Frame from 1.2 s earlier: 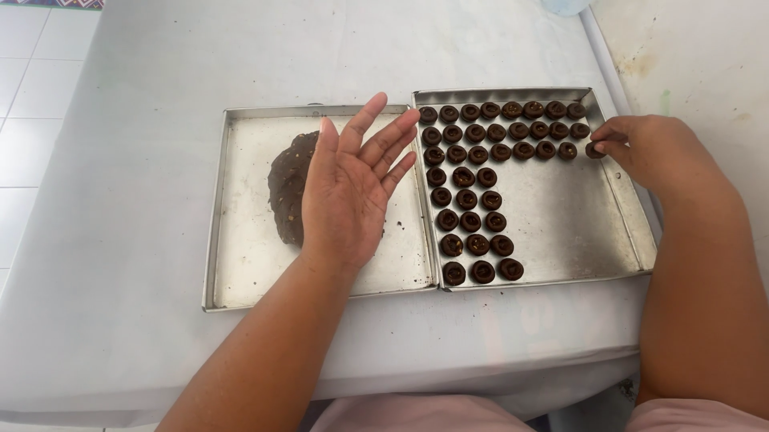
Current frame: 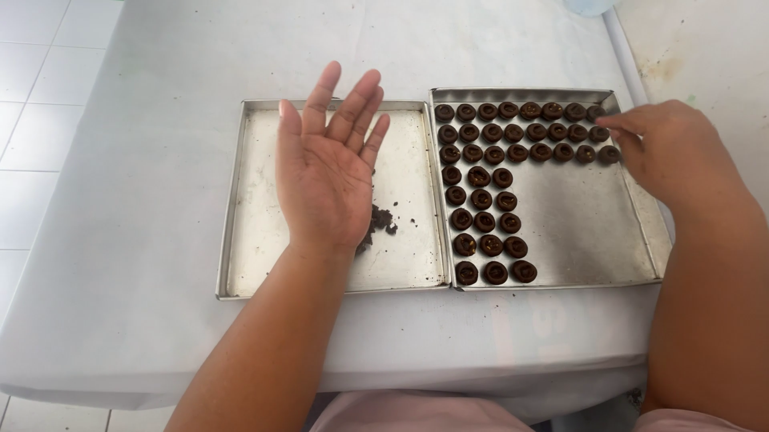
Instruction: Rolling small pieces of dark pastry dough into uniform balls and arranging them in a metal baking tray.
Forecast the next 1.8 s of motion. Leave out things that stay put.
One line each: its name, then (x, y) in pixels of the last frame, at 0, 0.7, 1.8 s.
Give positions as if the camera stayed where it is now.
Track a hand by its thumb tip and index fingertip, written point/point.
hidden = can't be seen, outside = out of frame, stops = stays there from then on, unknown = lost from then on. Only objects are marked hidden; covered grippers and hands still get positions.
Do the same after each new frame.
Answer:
right hand: (624, 130)/(603, 121) (373, 230)/(379, 220) (389, 231)/(384, 218)

